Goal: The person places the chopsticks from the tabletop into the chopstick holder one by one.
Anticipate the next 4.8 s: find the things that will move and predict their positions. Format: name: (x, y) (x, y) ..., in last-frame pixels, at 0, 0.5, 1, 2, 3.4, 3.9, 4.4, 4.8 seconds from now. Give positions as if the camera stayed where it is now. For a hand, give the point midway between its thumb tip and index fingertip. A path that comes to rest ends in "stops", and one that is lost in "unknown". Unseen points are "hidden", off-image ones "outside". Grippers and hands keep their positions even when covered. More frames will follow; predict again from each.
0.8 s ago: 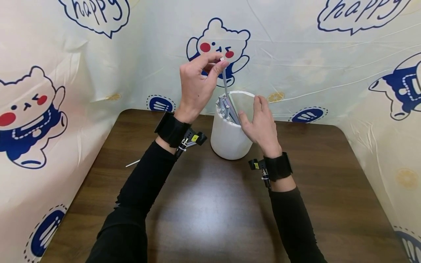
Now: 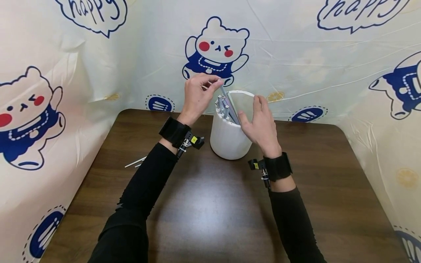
light blue chopstick: (138, 165) (138, 165) (138, 165) (157, 157) (188, 69) (198, 62) (213, 52) (226, 73)
left hand: (220, 79) (223, 89) (217, 90) (196, 145) (190, 67) unknown

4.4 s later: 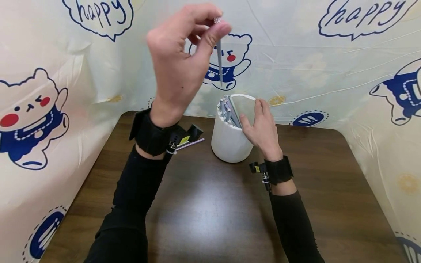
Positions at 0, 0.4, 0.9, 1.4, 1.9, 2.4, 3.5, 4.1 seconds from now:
light blue chopstick: (220, 57) (231, 77) (234, 89) (233, 101) (234, 108) (234, 111) hidden hidden
lavender chopstick: (178, 148) (178, 148) hidden hidden hidden hidden (162, 155) (165, 152)
left hand: (225, 23) (234, 43) (234, 59) (230, 77) (230, 88) (230, 94) (202, 141) (201, 134)

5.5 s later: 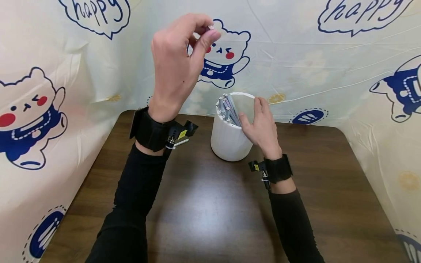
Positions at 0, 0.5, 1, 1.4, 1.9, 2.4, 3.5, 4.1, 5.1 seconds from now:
lavender chopstick: (210, 31) (216, 50) (234, 72) (230, 83) (232, 98) (235, 105) stops
pale green chopstick: (177, 144) (177, 144) (177, 144) (177, 144) (177, 144) (177, 144) (148, 156) (146, 151) hidden
left hand: (214, 28) (214, 9) (234, 40) (230, 55) (229, 75) (231, 86) (186, 143) (187, 132) (189, 50)

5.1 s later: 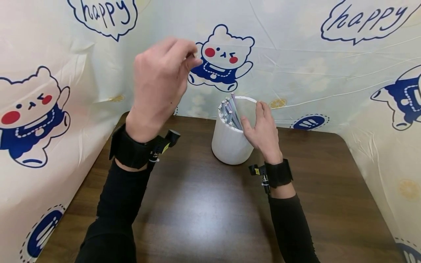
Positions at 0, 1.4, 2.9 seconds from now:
left hand: (196, 54) (232, 52) unknown

